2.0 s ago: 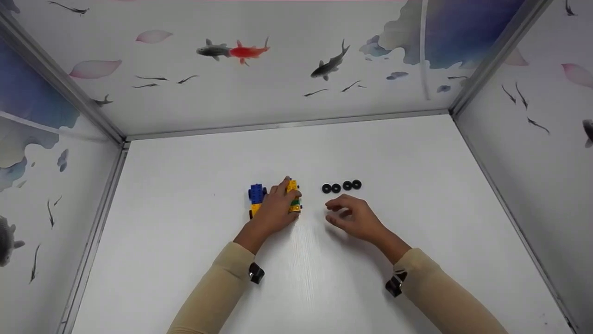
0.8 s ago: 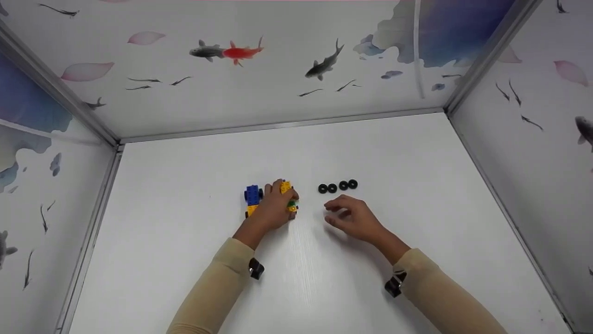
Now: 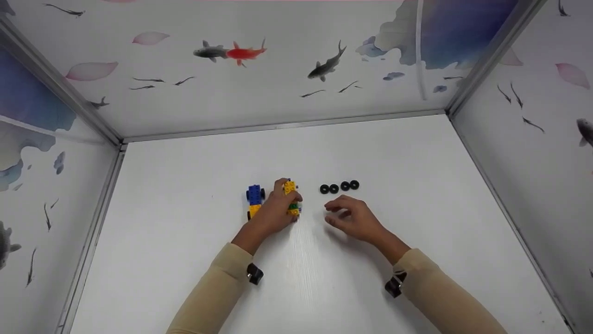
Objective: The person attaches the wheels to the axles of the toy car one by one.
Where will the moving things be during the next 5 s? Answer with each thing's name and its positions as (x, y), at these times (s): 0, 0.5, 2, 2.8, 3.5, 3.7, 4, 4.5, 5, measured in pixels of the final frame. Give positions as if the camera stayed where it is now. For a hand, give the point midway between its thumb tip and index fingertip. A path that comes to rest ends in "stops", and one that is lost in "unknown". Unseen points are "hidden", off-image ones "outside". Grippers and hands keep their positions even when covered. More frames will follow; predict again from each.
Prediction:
left hand: (305, 209) (304, 206) (299, 197) (297, 191) (297, 197) (297, 202) stops
right hand: (329, 214) (329, 214) (328, 212) (329, 209) (332, 202) (332, 200) (335, 195) stops

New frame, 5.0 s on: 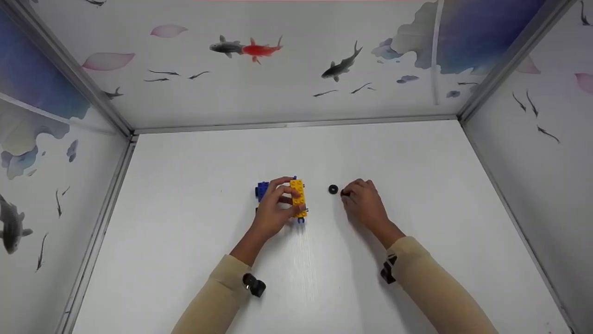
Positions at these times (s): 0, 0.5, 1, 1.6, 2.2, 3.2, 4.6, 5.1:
black toy wheel: (345, 192) (337, 188) (323, 187) (316, 187) stops
right hand: (347, 196) (337, 189) (325, 190) (319, 191) (318, 191) (318, 192) (320, 190) (340, 188)

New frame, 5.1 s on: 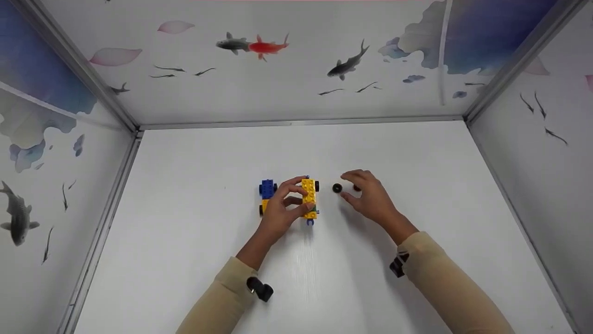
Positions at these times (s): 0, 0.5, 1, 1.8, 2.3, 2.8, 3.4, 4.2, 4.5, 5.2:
black toy wheel: (368, 186) (368, 186) (367, 189) (351, 187) (342, 191) (333, 198) (327, 204) (323, 206) stops
right hand: (344, 187) (366, 186) (369, 193) (352, 190) (343, 195) (333, 202) (327, 207) (323, 210) stops

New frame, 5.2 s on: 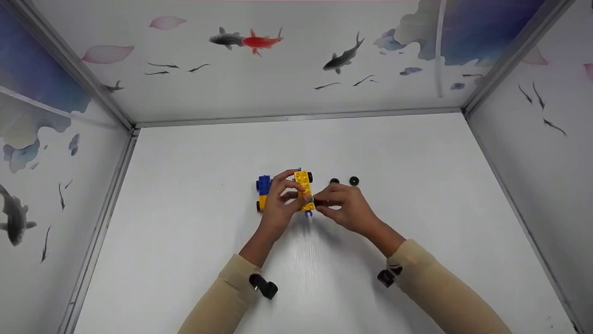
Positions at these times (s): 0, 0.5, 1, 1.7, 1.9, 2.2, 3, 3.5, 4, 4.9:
black toy wheel: (310, 177) (308, 176) (308, 176) (310, 177) (309, 177) (312, 177) hidden hidden (325, 185) (317, 212)
black toy wheel: (317, 202) (316, 201) (315, 201) (314, 202) (314, 201) (316, 203) (321, 207) (320, 206) (315, 206) (296, 201)
left hand: (311, 194) (309, 193) (309, 193) (311, 194) (309, 188) (307, 183) (312, 185) (313, 188) (307, 186) (300, 179)
right hand: (318, 205) (317, 204) (316, 203) (316, 205) (316, 202) (319, 186) (309, 174) (311, 173) (318, 172) (320, 200)

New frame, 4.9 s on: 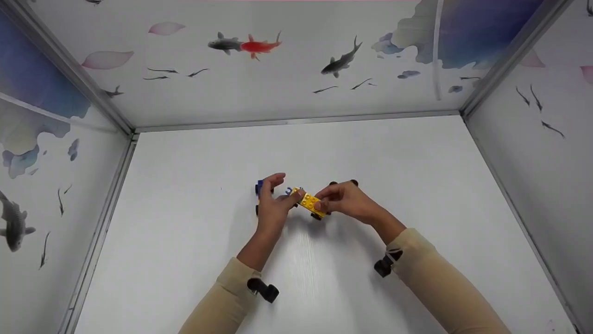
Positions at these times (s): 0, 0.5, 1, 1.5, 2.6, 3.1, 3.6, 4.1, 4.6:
black toy wheel: (316, 216) (305, 222) (302, 218) (302, 216) (302, 215) (302, 214) (301, 212) (301, 211) (297, 210)
black toy wheel: (295, 205) (294, 199) (294, 192) (296, 188) hidden (296, 185) (295, 185) hidden hidden
left hand: (299, 183) (305, 183) (311, 187) (312, 188) (315, 195) (316, 201) (318, 204) (317, 203) (313, 201)

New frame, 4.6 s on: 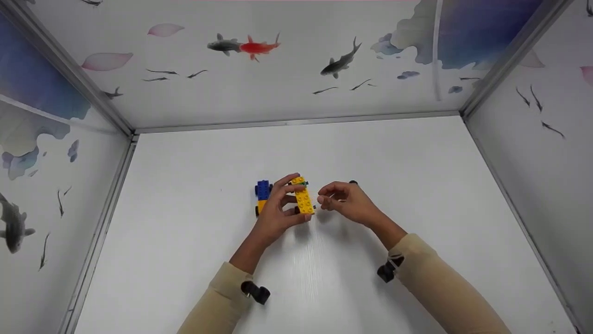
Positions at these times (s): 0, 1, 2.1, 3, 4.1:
black toy wheel: (353, 183) (352, 186) (353, 189) (329, 180) (317, 186)
right hand: (322, 199) (354, 192) (353, 189) (330, 183) (319, 188)

